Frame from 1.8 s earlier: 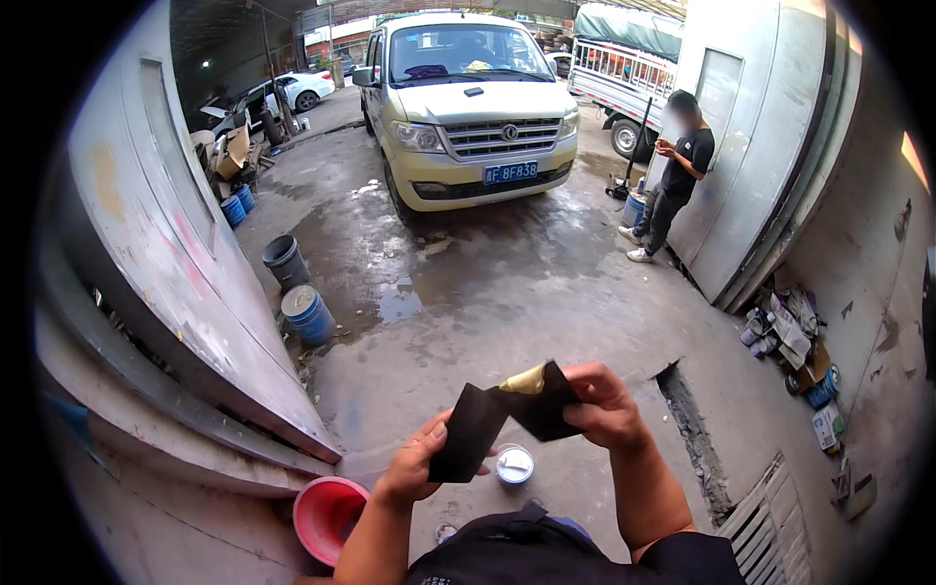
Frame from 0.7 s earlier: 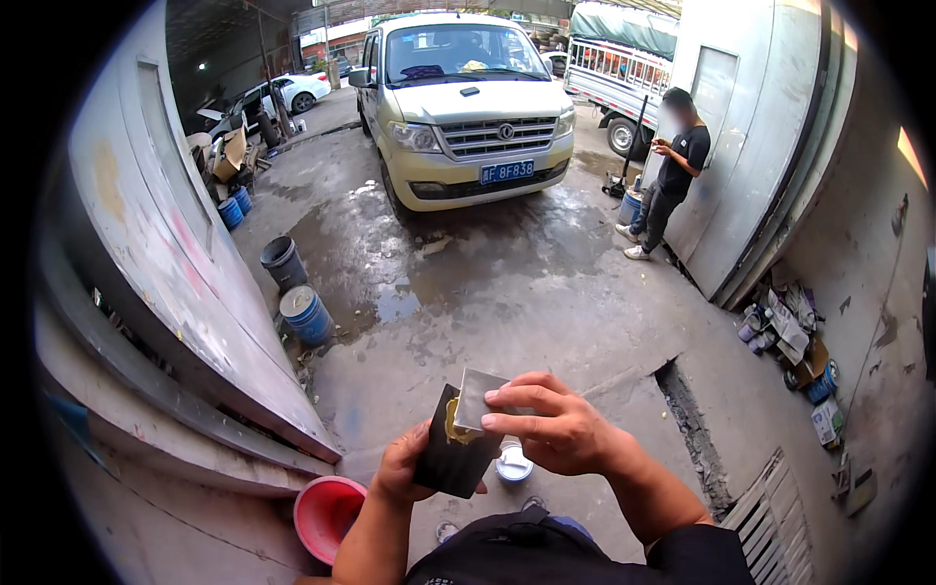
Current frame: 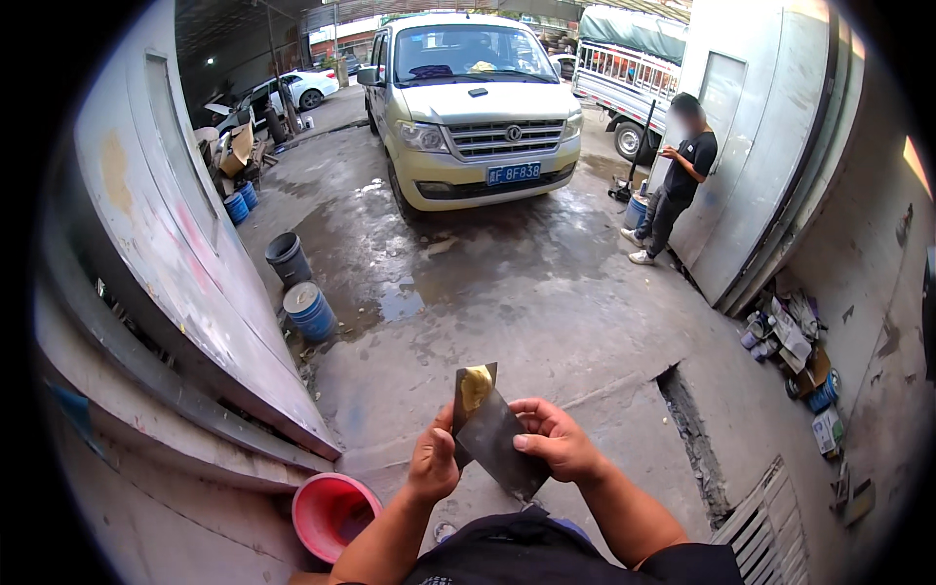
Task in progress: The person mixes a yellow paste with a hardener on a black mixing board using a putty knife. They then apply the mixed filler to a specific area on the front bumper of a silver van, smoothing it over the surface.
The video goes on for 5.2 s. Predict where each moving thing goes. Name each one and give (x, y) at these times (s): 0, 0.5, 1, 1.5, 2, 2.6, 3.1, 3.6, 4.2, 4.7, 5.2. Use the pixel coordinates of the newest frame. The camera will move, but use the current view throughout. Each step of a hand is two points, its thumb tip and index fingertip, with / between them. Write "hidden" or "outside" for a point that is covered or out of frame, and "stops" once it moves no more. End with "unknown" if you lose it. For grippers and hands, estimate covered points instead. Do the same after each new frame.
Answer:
black mixing board: (471, 401) (453, 455) (436, 408) (455, 411) (437, 459) (431, 428) (370, 434) (368, 447) (371, 379) (347, 344) (322, 269)
flat metal putty knife: (502, 445) (488, 418) (508, 454) (497, 435) (472, 439) (482, 476) (446, 466) (386, 420) (454, 327) (376, 320) (360, 285)
left hand: (444, 429)/(470, 394) (417, 432)/(472, 425) (426, 422)/(430, 383) (439, 434)/(455, 401) (407, 441)/(456, 429) (413, 429)/(417, 401) (360, 448)/(368, 416) (338, 428)/(378, 424) (351, 367)/(374, 359) (342, 331)/(356, 335) (313, 276)/(322, 260)
right hand: (520, 439)/(508, 407) (529, 441)/(494, 432) (524, 449)/(513, 420) (510, 427)/(499, 397) (524, 460)/(487, 456) (496, 469)/(479, 438) (456, 458)/(450, 431) (421, 437)/(384, 419) (460, 323)/(450, 301) (391, 300)/(380, 285) (366, 278)/(367, 266)

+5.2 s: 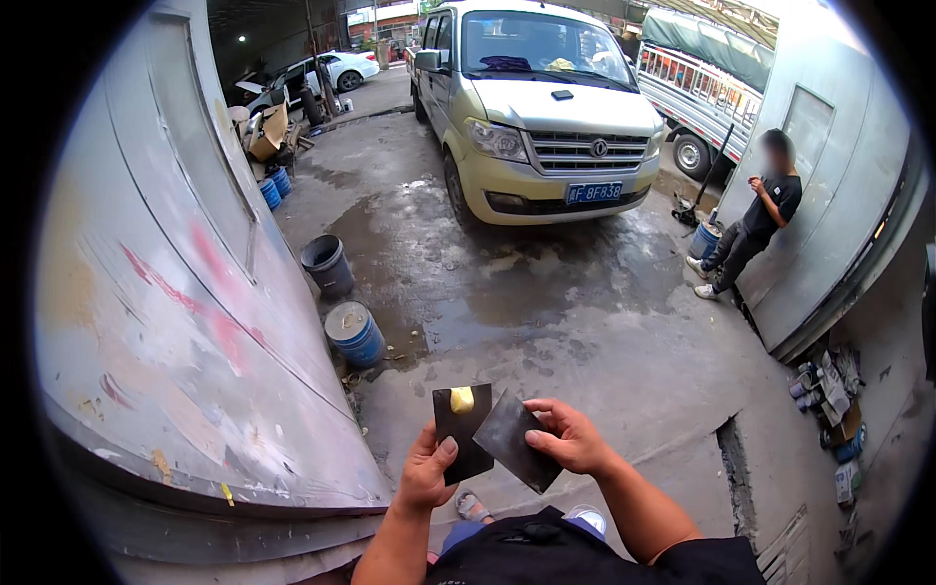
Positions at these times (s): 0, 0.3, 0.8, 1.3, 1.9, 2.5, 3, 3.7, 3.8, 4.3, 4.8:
black mixing board: (462, 429) (462, 405) (478, 385) (528, 309) (534, 313) (499, 295) (493, 290) (496, 301) (504, 299) (514, 263) (497, 307)
flat metal putty knife: (518, 442) (500, 407) (522, 348) (552, 267) (565, 267) (559, 253) (538, 239) (517, 250) (526, 253) (539, 292) (523, 266)
left hand: (449, 441)/(456, 408) (451, 414)/(475, 404) (447, 363)/(490, 360) (515, 311)/(517, 293) (499, 289)/(541, 286) (486, 289)/(506, 281) (469, 281)/(497, 275) (466, 274)/(513, 276) (469, 275)/(519, 278) (505, 284)/(509, 263) (466, 284)/(508, 286)
right hand: (530, 436)/(521, 407) (510, 395)/(500, 364) (547, 362)/(516, 351) (577, 307)/(561, 280) (600, 288)/(581, 269) (573, 260)/(559, 230) (551, 272)/(531, 246) (557, 277)/(530, 251) (564, 277)/(539, 256) (549, 283)/(538, 262) (558, 284)/(532, 266)

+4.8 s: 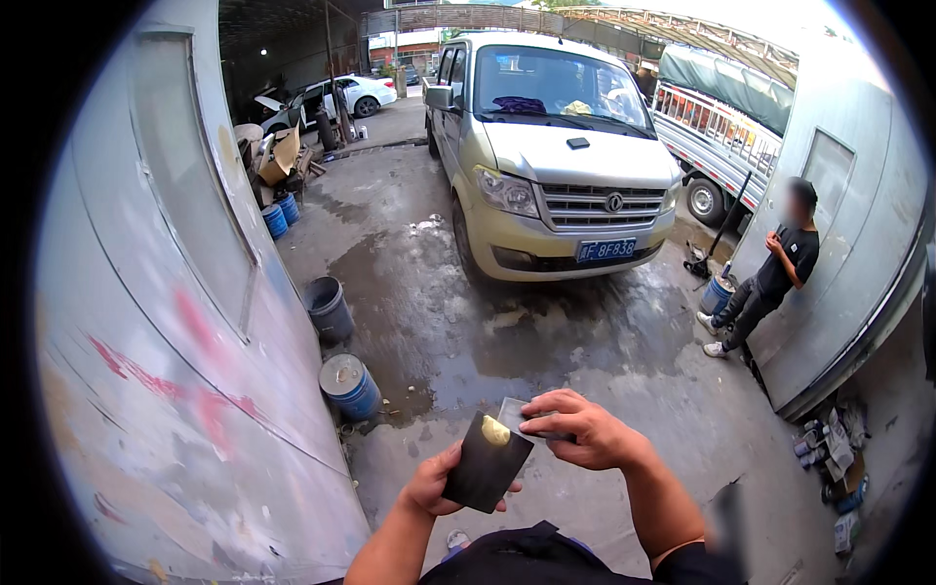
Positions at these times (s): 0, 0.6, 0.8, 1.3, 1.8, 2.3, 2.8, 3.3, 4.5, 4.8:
black mixing board: (486, 464) (462, 412) (460, 456) (446, 433) (435, 431) (421, 404) (429, 362) (462, 316) (446, 255) (476, 244)
flat metal putty knife: (519, 420) (484, 413) (487, 418) (540, 415) (489, 423) (452, 366) (465, 338) (523, 293) (477, 280) (508, 256)
left hand: (452, 440)/(501, 434) (444, 418)/(463, 392) (429, 426)/(475, 417) (409, 424)/(458, 407) (413, 426)/(444, 409) (394, 400)/(428, 386) (408, 351)/(438, 343) (436, 306)/(468, 301) (439, 252)/(445, 244) (468, 242)/(472, 234)
right hand: (558, 439)/(529, 425) (515, 442)/(492, 421) (531, 443)/(497, 429) (556, 436)/(545, 412) (509, 426)/(500, 392) (466, 409)/(447, 382) (492, 372)/(465, 351) (538, 310)/(527, 290) (487, 273)/(480, 263) (516, 252)/(512, 246)

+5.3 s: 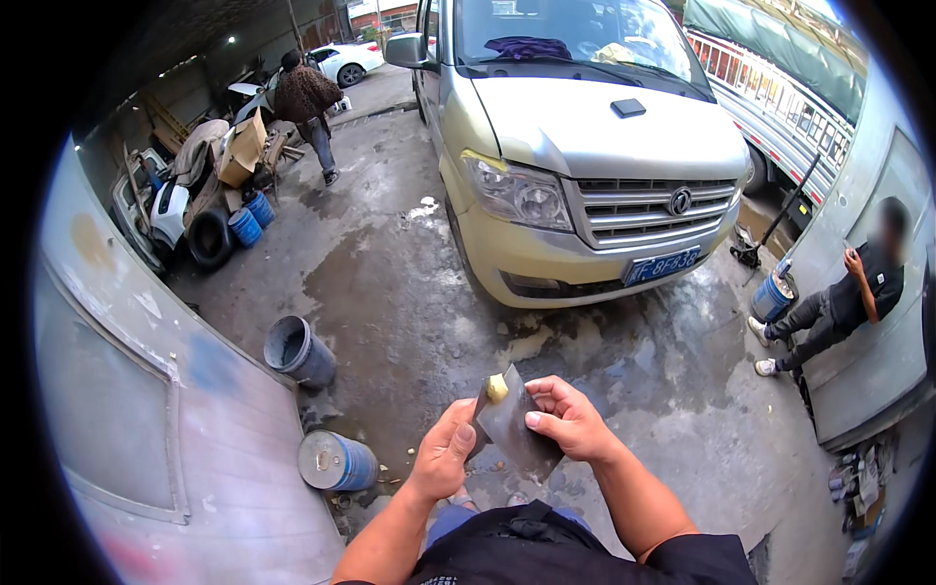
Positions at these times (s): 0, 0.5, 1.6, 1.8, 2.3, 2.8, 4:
black mixing board: (481, 412) (403, 406) (402, 299) (429, 257) (455, 252) (429, 231) (407, 210)
flat metal putty knife: (518, 426) (422, 377) (437, 282) (452, 291) (494, 260) (455, 244) (419, 192)
left hand: (467, 427)/(488, 400) (377, 383)/(426, 382) (415, 294)/(427, 294) (419, 269)/(430, 272) (443, 250)/(446, 248) (419, 230)/(437, 225) (394, 210)/(415, 205)
right hand: (531, 417)/(521, 390) (461, 400)/(421, 390) (451, 277)/(443, 263) (464, 282)/(454, 272) (501, 253)/(496, 246) (461, 238)/(462, 230) (422, 216)/(415, 198)

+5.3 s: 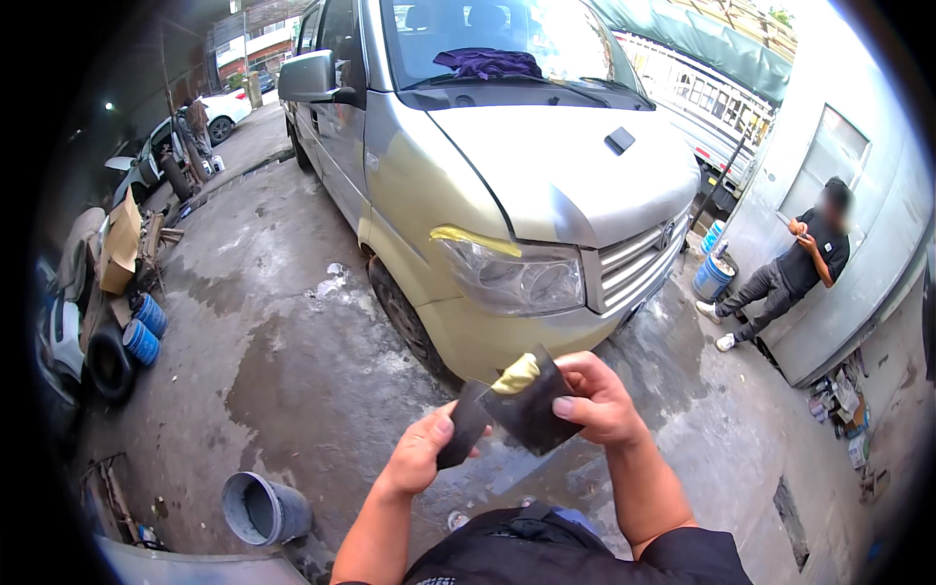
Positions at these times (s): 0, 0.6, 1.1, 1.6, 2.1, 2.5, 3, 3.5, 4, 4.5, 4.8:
black mixing board: (464, 426) (446, 459) (418, 429) (393, 421) (425, 416) (456, 374) (506, 282) (485, 264) (391, 229) (359, 229) (353, 220)
flat metal putty knife: (534, 404) (490, 410) (471, 486) (466, 455) (480, 383) (492, 335) (574, 251) (542, 223) (430, 219) (365, 199) (375, 212)
left hand: (446, 422)/(475, 405) (408, 436)/(462, 428) (407, 429)/(413, 400) (384, 429)/(392, 395) (403, 408)/(438, 402) (431, 350)/(472, 351) (477, 263)/(510, 268) (470, 261)/(481, 249) (378, 228)/(393, 221) (349, 230)/(359, 218) (344, 220)/(351, 208)
right hand: (553, 414)/(540, 377) (537, 435)/(496, 425) (489, 468)/(468, 443) (485, 451)/(476, 419) (502, 399)/(484, 367) (532, 360)/(503, 344) (583, 277)/(570, 250) (559, 234)/(540, 211) (445, 233)/(431, 213) (418, 170)/(417, 173) (482, 199)/(480, 212)

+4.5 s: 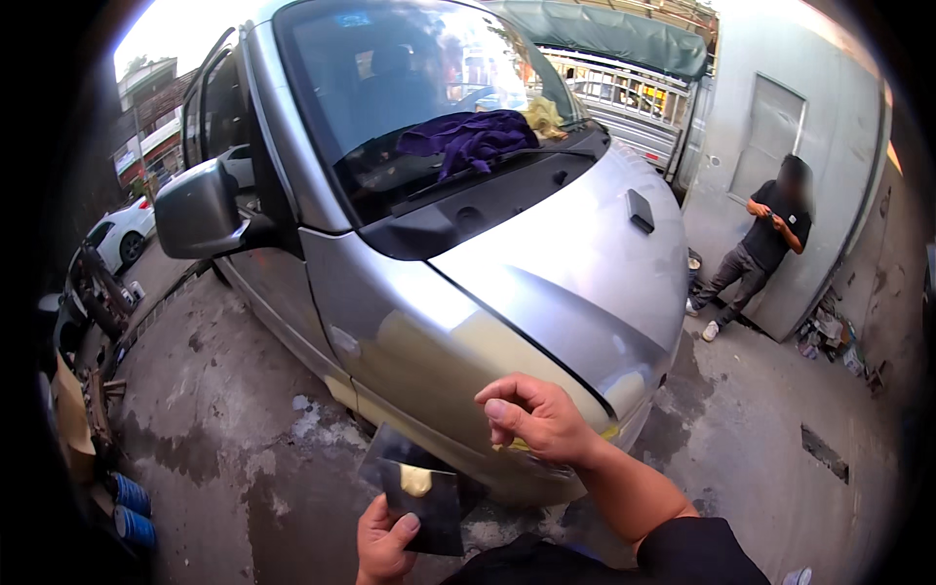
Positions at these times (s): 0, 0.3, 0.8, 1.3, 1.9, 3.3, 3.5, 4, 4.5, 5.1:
black mixing board: (423, 507) (403, 495) (602, 463) (691, 530) outside hidden hidden hidden hidden hidden
flat metal putty knife: (398, 452) (424, 465) (618, 427) (698, 541) outside hidden hidden hidden hidden hidden
left hand: (412, 518)/(407, 484) (396, 507)/(383, 471) (595, 469)/(597, 434) (689, 530)/(696, 511) outside unknown
right hand: (490, 408)/(481, 404) (585, 406)/(581, 418) (654, 544)/(649, 542) outside outside unknown

